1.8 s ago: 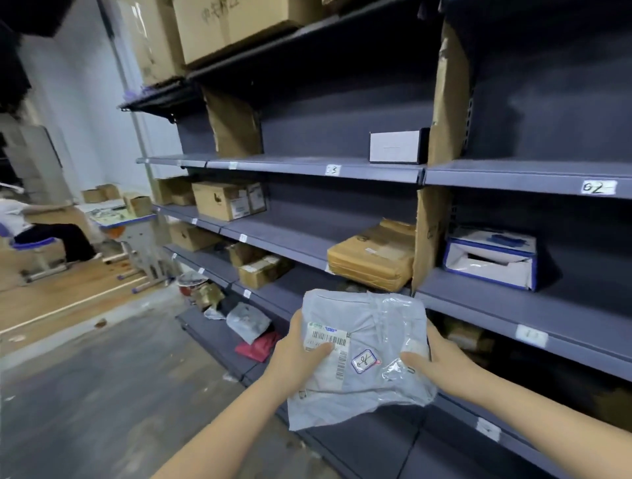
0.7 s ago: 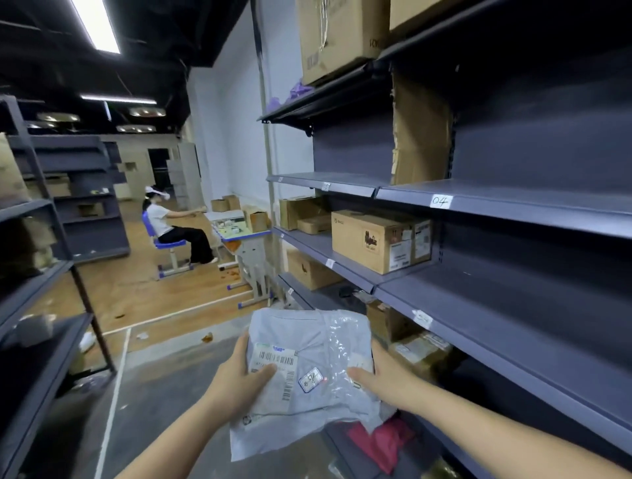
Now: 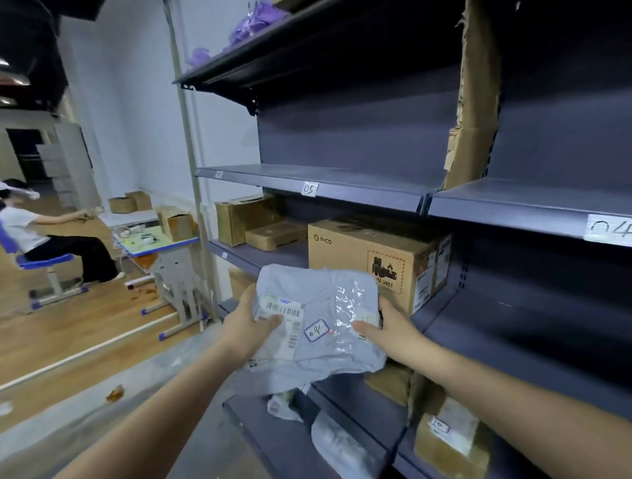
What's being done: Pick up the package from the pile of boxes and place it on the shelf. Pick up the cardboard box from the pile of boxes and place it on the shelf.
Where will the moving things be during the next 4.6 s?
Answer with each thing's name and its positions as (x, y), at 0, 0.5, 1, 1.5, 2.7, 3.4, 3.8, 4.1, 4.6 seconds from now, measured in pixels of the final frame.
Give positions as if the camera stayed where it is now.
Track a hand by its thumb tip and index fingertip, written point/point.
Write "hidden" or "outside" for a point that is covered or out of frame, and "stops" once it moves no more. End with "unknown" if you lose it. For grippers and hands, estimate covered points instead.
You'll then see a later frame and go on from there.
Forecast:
gray plastic mailer bag: (311, 326) (318, 229) (338, 215) (340, 216) (325, 212) hidden hidden hidden hidden
left hand: (280, 312)/(258, 285) (299, 226)/(299, 227) (335, 212)/(335, 211) (334, 214)/(336, 212) (483, 331)/(508, 301) unknown
right hand: (354, 323)/(362, 301) (356, 220)/(370, 226) (383, 228)/(394, 231) (385, 229)/(398, 228) (560, 407)/(581, 346) unknown

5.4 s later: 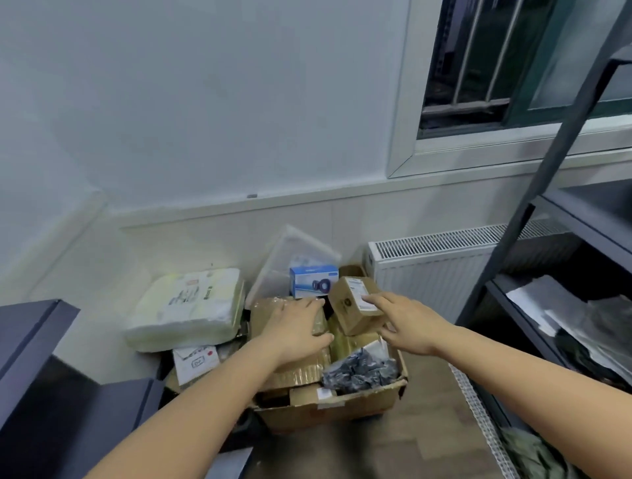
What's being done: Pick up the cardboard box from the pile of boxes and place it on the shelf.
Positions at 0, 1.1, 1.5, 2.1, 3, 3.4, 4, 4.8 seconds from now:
small cardboard box with shipping label and 11 sticker: (355, 304) (359, 305) (355, 305) (342, 256) (274, 248) (212, 343) outside hidden
left hand: (334, 332)/(326, 294) (360, 290)/(338, 290) (354, 292)/(324, 291) (331, 251)/(321, 244) (274, 241)/(233, 241) (205, 359)/(136, 374) unknown
right hand: (379, 325)/(361, 292) (370, 292)/(375, 291) (369, 285)/(369, 293) (357, 235)/(349, 244) (277, 218)/(271, 239) (207, 296)/(199, 324) outside unknown

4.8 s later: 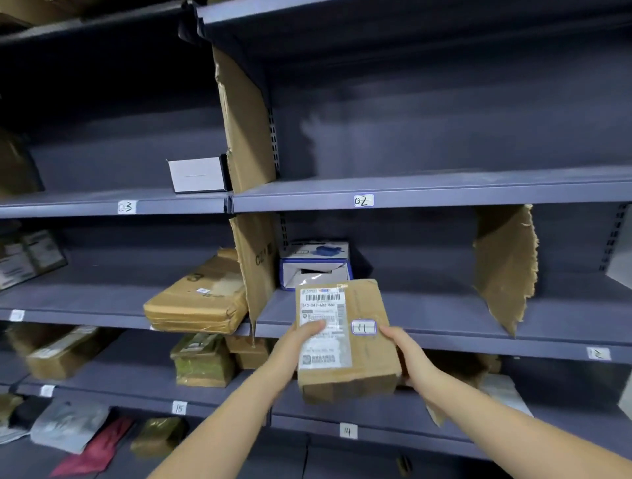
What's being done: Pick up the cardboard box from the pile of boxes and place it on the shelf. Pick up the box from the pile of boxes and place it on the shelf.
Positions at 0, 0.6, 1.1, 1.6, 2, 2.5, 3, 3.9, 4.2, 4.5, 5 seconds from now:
small cardboard box with shipping label and 11 sticker: (345, 337) (309, 303) (307, 300) (305, 299) (307, 297) (296, 284) stops
left hand: (331, 328)/(330, 322) (291, 270)/(300, 279) (290, 265)/(291, 274) (285, 261)/(278, 272) (293, 254)/(289, 249) (387, 278)/(390, 265) outside unknown
right hand: (376, 324)/(366, 336) (327, 274)/(317, 288) (318, 271)/(312, 284) (315, 269)/(314, 281) (333, 269)/(341, 266) (413, 295)/(421, 269) outside unknown

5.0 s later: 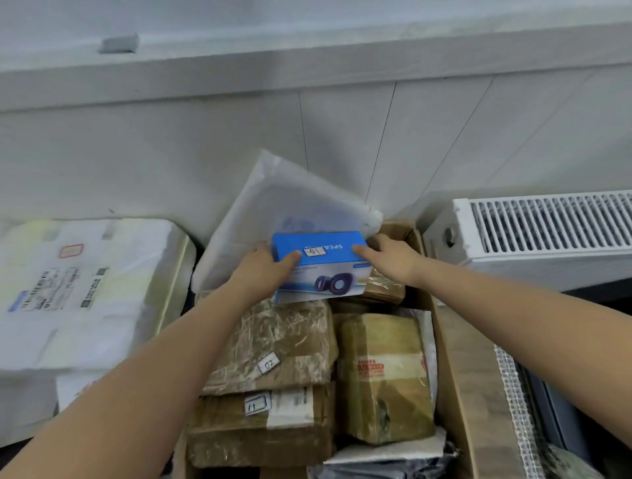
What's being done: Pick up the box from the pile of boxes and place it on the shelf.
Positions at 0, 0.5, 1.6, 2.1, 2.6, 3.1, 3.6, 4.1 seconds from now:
right hand: (353, 246)/(369, 243) (347, 244)/(350, 250) unknown

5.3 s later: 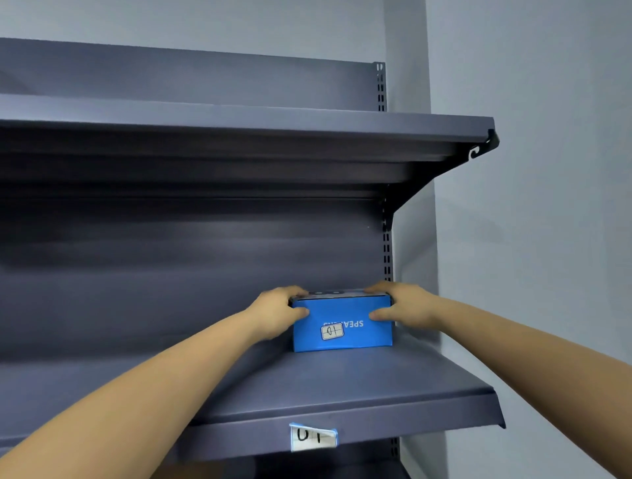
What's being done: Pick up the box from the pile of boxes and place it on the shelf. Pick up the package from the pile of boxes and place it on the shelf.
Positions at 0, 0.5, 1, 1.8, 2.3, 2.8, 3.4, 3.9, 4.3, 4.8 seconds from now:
blue speaker box: (342, 321) (338, 316) (337, 314) (351, 304) stops
left hand: (307, 308)/(307, 290) (305, 305)/(305, 288) (305, 303)/(305, 286) (275, 311)/(272, 286) (226, 340)/(241, 314) outside/(363, 467) unknown
right hand: (371, 313)/(365, 287) (364, 309)/(360, 288) (363, 309)/(360, 287) (391, 317)/(389, 283) (401, 366)/(397, 304) outside/(513, 456) unknown

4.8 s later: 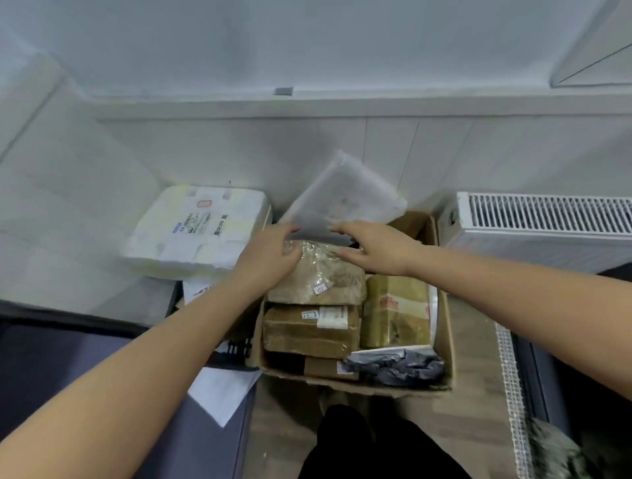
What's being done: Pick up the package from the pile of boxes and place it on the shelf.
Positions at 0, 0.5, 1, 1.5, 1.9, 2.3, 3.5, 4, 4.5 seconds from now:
tape-wrapped brown package with 02 sticker: (318, 276) (318, 273) (317, 277) (318, 273) (312, 246) (273, 233) hidden hidden hidden
left hand: (299, 239)/(300, 219) (301, 264)/(295, 249) (296, 279)/(269, 271) (292, 271)/(263, 259) (275, 242)/(237, 232) (215, 256)/(155, 260) unknown
right hand: (336, 249)/(329, 221) (346, 272)/(342, 249) (341, 280)/(359, 260) (347, 266)/(365, 249) (345, 234)/(367, 214) (326, 202)/(332, 161) unknown

